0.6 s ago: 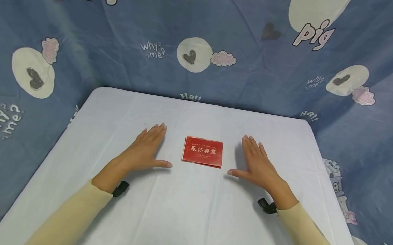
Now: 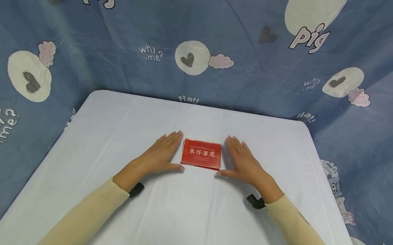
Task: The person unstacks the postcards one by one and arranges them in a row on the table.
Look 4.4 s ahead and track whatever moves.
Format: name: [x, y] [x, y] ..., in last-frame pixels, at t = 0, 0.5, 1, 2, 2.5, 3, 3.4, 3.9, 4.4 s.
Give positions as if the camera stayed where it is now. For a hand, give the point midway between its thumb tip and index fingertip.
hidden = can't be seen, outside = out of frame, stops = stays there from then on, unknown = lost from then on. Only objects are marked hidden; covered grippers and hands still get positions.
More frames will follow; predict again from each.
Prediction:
red postcard with four large Chinese characters: [201, 154] [201, 154] [202, 154] [202, 154] [201, 153] [200, 150] [199, 147] [196, 143] [193, 138]
left hand: [178, 152] [184, 151] [184, 152] [184, 154] [185, 153] [182, 149] [181, 147] [178, 143] [174, 138]
right hand: [216, 157] [210, 157] [209, 157] [209, 158] [209, 156] [209, 152] [208, 150] [205, 146] [201, 141]

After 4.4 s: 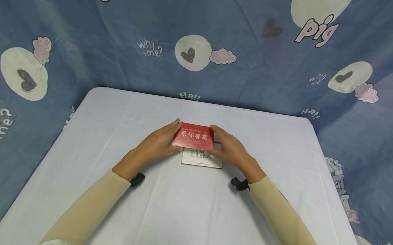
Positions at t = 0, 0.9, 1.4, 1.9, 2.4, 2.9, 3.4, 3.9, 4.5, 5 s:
red postcard with four large Chinese characters: [194, 136] [187, 130] [185, 125] [182, 120] [179, 117] [178, 112] [175, 111] stops
left hand: [175, 136] [170, 130] [168, 126] [166, 121] [163, 118] [163, 113] stops
right hand: [202, 139] [197, 132] [193, 128] [190, 123] [187, 119] [184, 115] [182, 114] stops

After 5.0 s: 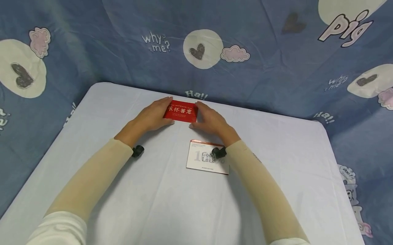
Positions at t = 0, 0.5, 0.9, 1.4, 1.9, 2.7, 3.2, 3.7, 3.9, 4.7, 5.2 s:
white Good Luck postcard: [208, 157] [208, 157] [208, 157] [208, 157] [208, 157] [209, 158] [208, 158] [209, 158] [210, 157] [213, 149] [214, 148]
left hand: [167, 111] [178, 116] [184, 126] [189, 145] [189, 155] [188, 156] [187, 156] [189, 156] [190, 156] [193, 147] [194, 146]
right hand: [187, 114] [187, 122] [188, 132] [197, 145] [208, 157] [216, 161] [216, 161] [217, 161] [218, 161] [221, 152] [223, 150]

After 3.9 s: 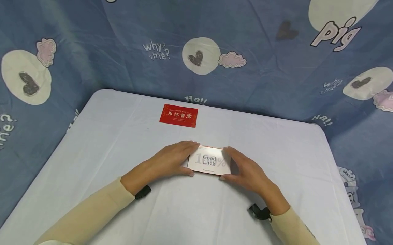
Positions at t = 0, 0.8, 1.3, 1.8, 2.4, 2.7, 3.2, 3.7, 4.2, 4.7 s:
white Good Luck postcard: [209, 160] [213, 152] [214, 151] [215, 146] [216, 137] [218, 133] [219, 126] [221, 122] stops
left hand: [190, 159] [193, 151] [194, 149] [195, 145] [197, 136] [199, 132] [202, 124] [205, 119] stops
right hand: [217, 163] [221, 154] [222, 153] [224, 148] [224, 138] [225, 134] [226, 127] [228, 123] stops

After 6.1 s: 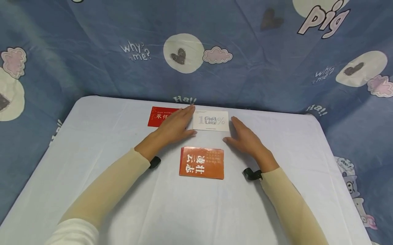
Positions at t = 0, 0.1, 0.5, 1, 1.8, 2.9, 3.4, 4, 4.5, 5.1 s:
orange postcard with white Chinese characters: [202, 163] [202, 163] [202, 163] [202, 163] [202, 164] [203, 163] [203, 161] [205, 158] [214, 154] [228, 144]
left hand: [189, 121] [189, 123] [189, 140] [186, 161] [183, 164] [185, 164] [187, 162] [189, 159] [197, 155] [212, 146]
right hand: [222, 128] [222, 129] [217, 143] [213, 161] [212, 165] [215, 162] [216, 160] [219, 158] [225, 154] [237, 145]

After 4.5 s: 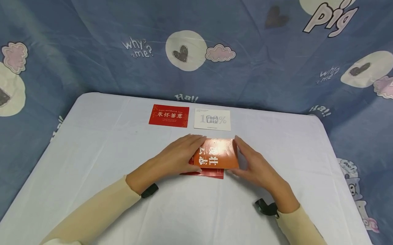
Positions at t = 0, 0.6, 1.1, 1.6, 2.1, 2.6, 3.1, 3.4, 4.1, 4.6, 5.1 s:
orange postcard with white Chinese characters: [215, 153] [230, 144] [241, 133] [249, 125] [249, 121] stops
left hand: [198, 154] [213, 145] [224, 135] [232, 124] [234, 121] [236, 120] [236, 121] [236, 121] [232, 129] [205, 155] [184, 165]
right hand: [226, 154] [239, 145] [248, 135] [254, 126] [255, 124] [254, 123] [253, 124] [253, 124] [240, 130] [221, 154] [205, 167]

